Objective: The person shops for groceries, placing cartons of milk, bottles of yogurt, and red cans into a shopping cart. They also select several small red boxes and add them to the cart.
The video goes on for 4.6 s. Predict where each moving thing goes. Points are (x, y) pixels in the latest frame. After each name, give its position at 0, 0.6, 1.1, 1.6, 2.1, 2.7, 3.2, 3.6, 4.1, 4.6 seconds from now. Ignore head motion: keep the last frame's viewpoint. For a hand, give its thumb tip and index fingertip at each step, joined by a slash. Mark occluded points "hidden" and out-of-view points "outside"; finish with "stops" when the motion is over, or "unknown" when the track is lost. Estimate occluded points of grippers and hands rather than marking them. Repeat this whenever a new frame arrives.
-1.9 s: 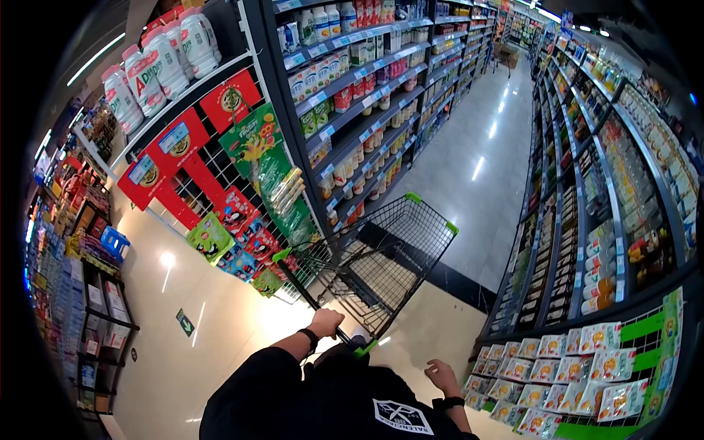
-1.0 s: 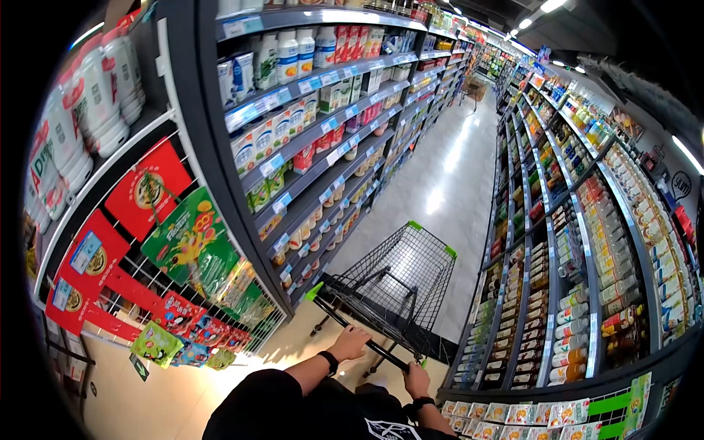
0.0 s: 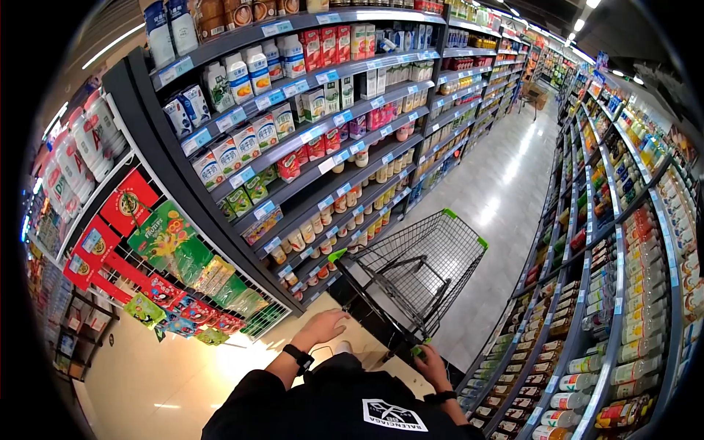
black shopping cart with green corners: (418, 273) (415, 239) (415, 239) (415, 239) (415, 239) (415, 239) (437, 229) (435, 240) (394, 274) (394, 274)
white and blue milk carton: (228, 156) (228, 156) (228, 156) (230, 149) (231, 150) (230, 153) (241, 165) (319, 285) (356, 294) (357, 286)
white and blue milk carton: (208, 170) (208, 170) hidden hidden hidden hidden hidden (326, 305) (361, 313) (363, 314)
left hand: (344, 326)/(347, 315) (252, 202)/(243, 185) (226, 158)/(219, 150) (235, 150)/(217, 142) (235, 152)/(219, 143) (235, 155)/(220, 146) (252, 166)/(231, 156) (320, 276)/(303, 277) (358, 283)/(340, 286) (366, 280)/(353, 288)
right hand: (416, 355)/(421, 345) (463, 324)/(467, 318) (402, 315)/(403, 305) (407, 330)/(410, 322) (403, 331)/(406, 321) (406, 318)/(406, 308) (431, 271)/(438, 255) (408, 291)/(413, 279) (391, 295)/(383, 284) (364, 301)/(357, 268)

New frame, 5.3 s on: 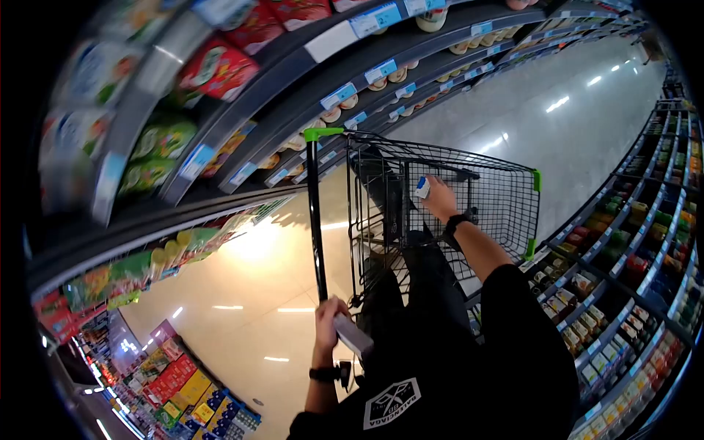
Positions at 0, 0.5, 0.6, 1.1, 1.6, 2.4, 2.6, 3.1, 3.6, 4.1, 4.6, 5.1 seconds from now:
white and blue milk carton: (425, 188) (409, 171) stops
white and blue milk carton: (352, 334) (404, 335) (407, 328) (403, 240) (410, 188) (410, 181) stops
white and blue milk carton: (93, 73) (93, 73) (93, 73) (93, 73) (93, 73) (93, 73) (93, 73) (93, 73) (93, 73) (84, 76) (248, 293) (415, 320)
white and blue milk carton: (97, 75) (97, 75) (97, 75) (97, 75) (97, 75) (97, 75) (97, 75) (97, 75) (136, 128) (205, 195) (282, 255) (397, 316)
left hand: (333, 295)/(345, 310) (406, 323)/(408, 323) (407, 322)/(404, 308) (406, 239)/(389, 224) (334, 221)/(323, 222) (332, 222)/(320, 229) (335, 227)/(318, 226) (139, 229)/(103, 232) unknown
right hand: (425, 195)/(426, 174) (414, 177)/(416, 160) (413, 187)/(413, 174) (413, 240)/(407, 217) (417, 194)/(414, 177) (454, 227)/(455, 228) (479, 239)/(479, 235) (493, 277)/(494, 268) (495, 260)/(498, 250) (492, 268)/(495, 258) (494, 282)/(499, 266) (414, 343)/(412, 315)

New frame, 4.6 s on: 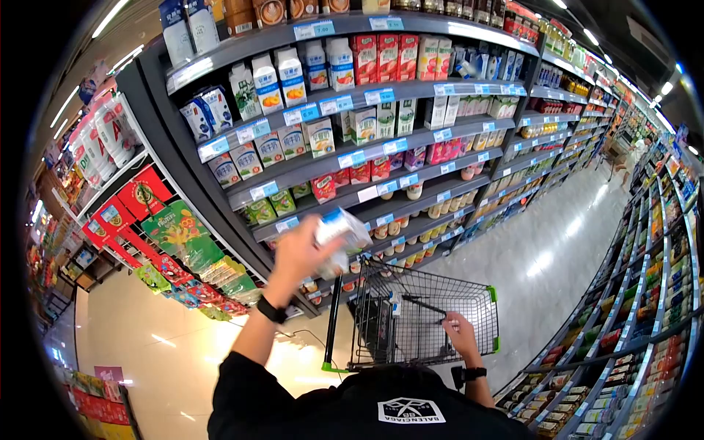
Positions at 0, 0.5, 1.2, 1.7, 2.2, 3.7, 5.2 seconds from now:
black shopping cart with green corners: (416, 316) (416, 316) (416, 316) (416, 316) (416, 316) (410, 300) (410, 311)
white and blue milk carton: (342, 230) (392, 343) (404, 329) (397, 322) stops
white and blue milk carton: (333, 261) (377, 374) (373, 421) (389, 432) (388, 410) (395, 331) (395, 331)
left hand: (343, 239)/(321, 219) (392, 349)/(379, 336) (382, 373)/(371, 381) (390, 386)/(383, 393) (387, 364)/(382, 368) (341, 294)/(335, 300) (319, 267)/(315, 256)
right hand: (444, 321)/(447, 313) (391, 348)/(390, 331) (411, 327)/(405, 322) (395, 326)/(401, 322) (392, 324)/(393, 323) (409, 337)/(411, 342) (477, 293)/(476, 288)

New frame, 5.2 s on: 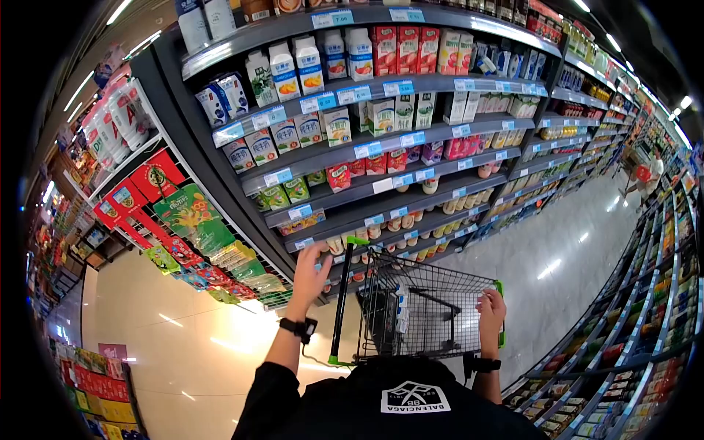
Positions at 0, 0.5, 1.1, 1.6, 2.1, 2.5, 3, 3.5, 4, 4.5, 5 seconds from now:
black shopping cart with green corners: (420, 308) (420, 308) (420, 308) (420, 308) (420, 308) (413, 294) (406, 291) (416, 284) (422, 287) (418, 273) (421, 286)
cream breakfast milk carton: (382, 117) (382, 117) (384, 116) (430, 254) (421, 329) (401, 334) stops
cream breakfast milk carton: (338, 126) (338, 126) (344, 127) (362, 264) (357, 314) (358, 307) (359, 303) (383, 286) (416, 291) (410, 283) (418, 272)
left hand: (329, 256)/(325, 245) (343, 136)/(332, 109) (342, 134)/(340, 114) (363, 270)/(348, 256) (356, 323)/(349, 312) (351, 326)/(345, 314) (350, 329)/(346, 315) (377, 316)/(367, 306) (350, 280)/(343, 283) stops
right hand: (485, 294)/(485, 288) (399, 146)/(399, 122) (380, 116)/(393, 99) (428, 259)/(445, 236) (421, 336)/(423, 319) (407, 334)/(404, 327) (396, 342)/(397, 343) (387, 302)/(373, 311) (417, 295)/(412, 301) (409, 288)/(410, 292) (426, 318)/(426, 319)

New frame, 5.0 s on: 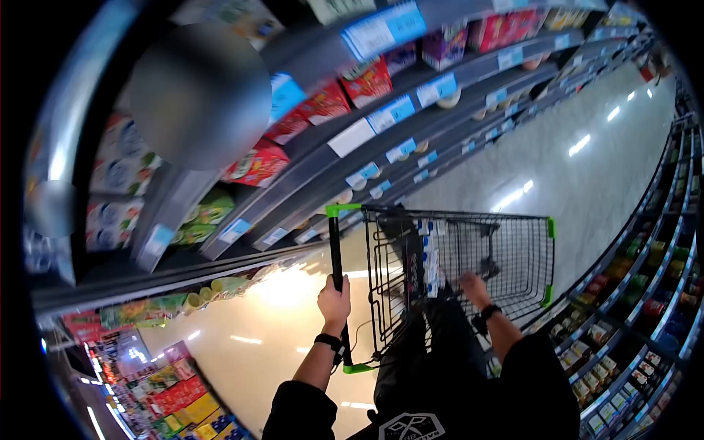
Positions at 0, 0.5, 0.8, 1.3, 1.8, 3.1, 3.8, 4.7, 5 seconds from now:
black shopping cart with green corners: (451, 269) (460, 279) (459, 284) (458, 273) (478, 234) (474, 216) stops
green and white milk carton: outside outside outside outside outside outside outside (454, 304) (461, 318)
green and white milk carton: hidden outside outside outside outside outside outside (429, 364) (438, 361)
left hand: (346, 274)/(340, 281) (356, 326)/(346, 313) (359, 353)/(352, 345) (359, 348)/(356, 346) (406, 343)/(402, 345) (418, 343)/(405, 336) (408, 371)/(398, 365) (409, 386)/(377, 352) (453, 372)/(433, 347)
right hand: (461, 278)/(461, 275) (495, 369)/(498, 360) (507, 376)/(511, 369) (548, 315)/(551, 305) (587, 247)/(587, 236) (450, 18)/outside unknown

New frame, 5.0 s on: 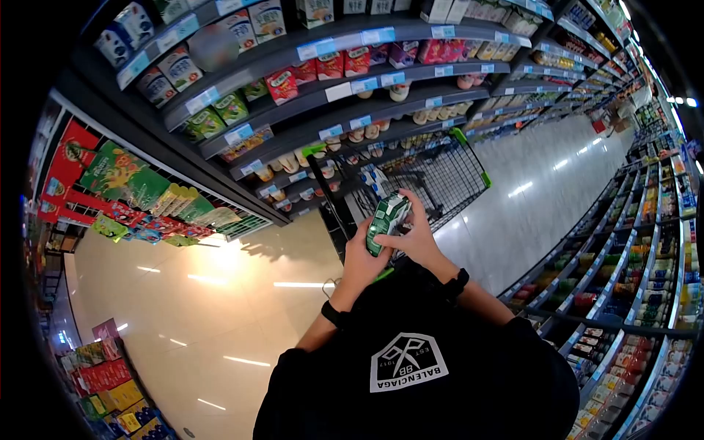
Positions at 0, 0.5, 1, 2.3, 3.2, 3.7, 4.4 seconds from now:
black shopping cart with green corners: (412, 192) (412, 192) (412, 192) (404, 179) (416, 181) (423, 193) (457, 184)
green and white milk carton: (396, 209) (417, 212) (400, 188) (388, 189) stops
green and white milk carton: (380, 234) (393, 219) (425, 257) (396, 192) (397, 198) stops
left hand: (393, 240)/(376, 215) (404, 227)/(392, 216) (433, 259)/(415, 252) (356, 214)/(334, 215) (360, 218)/(334, 219) (369, 245)/(345, 237) (393, 188)/(371, 170)
right hand: (380, 236)/(401, 189) (415, 205)/(419, 189) (407, 184)/(399, 174) (393, 196)/(400, 188) (452, 215)/(450, 212) (495, 217)/(492, 216) (442, 5)/outside

